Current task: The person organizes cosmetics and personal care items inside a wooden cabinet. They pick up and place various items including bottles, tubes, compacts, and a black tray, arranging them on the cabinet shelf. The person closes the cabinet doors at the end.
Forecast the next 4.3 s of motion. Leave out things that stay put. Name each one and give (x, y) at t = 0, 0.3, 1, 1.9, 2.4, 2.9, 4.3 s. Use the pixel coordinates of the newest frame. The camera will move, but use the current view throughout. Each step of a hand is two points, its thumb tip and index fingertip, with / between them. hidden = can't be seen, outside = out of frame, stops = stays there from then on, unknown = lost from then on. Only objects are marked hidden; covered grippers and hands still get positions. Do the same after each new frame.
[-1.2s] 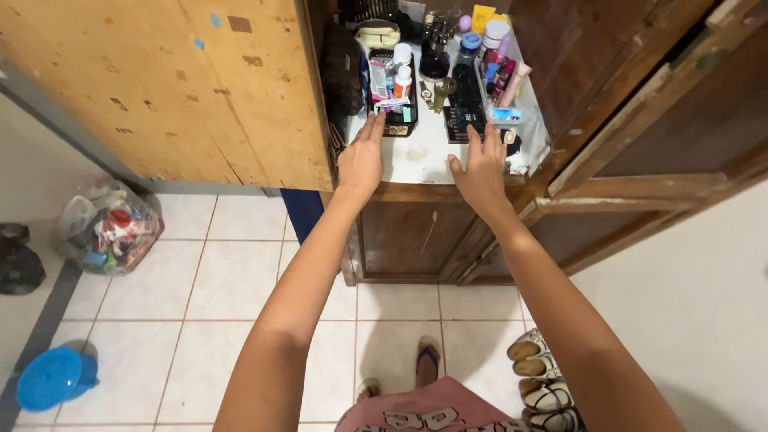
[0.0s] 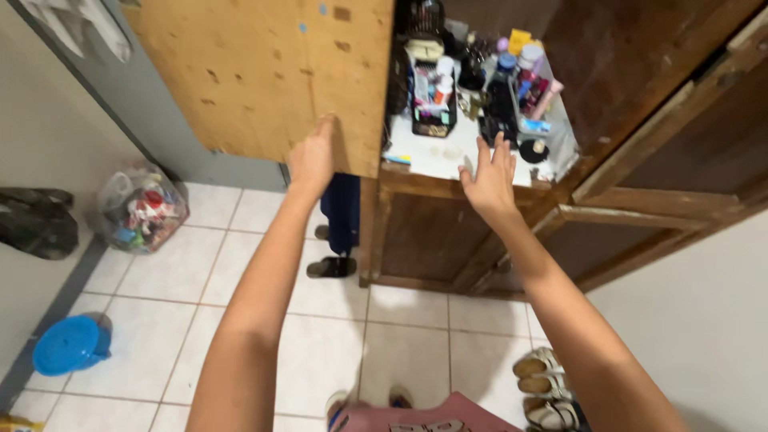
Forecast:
wooden cabinet door with light plywood backing: (274, 78) (274, 78) outside (244, 51) (501, 130) (515, 66) (506, 54)
left hand: (318, 141)/(325, 110) (204, 78)/(197, 55) (168, 36)/(136, 1) (149, 176)/(164, 150) (449, 226)/(459, 172) (507, 148)/(534, 109) (521, 119)/(541, 68)
right hand: (462, 168)/(481, 137) (425, 165)/(444, 135) (430, 183)/(457, 159) (461, 201)/(483, 176) (582, 206)/(572, 189) (618, 177)/(609, 162) (592, 141)/(627, 115)

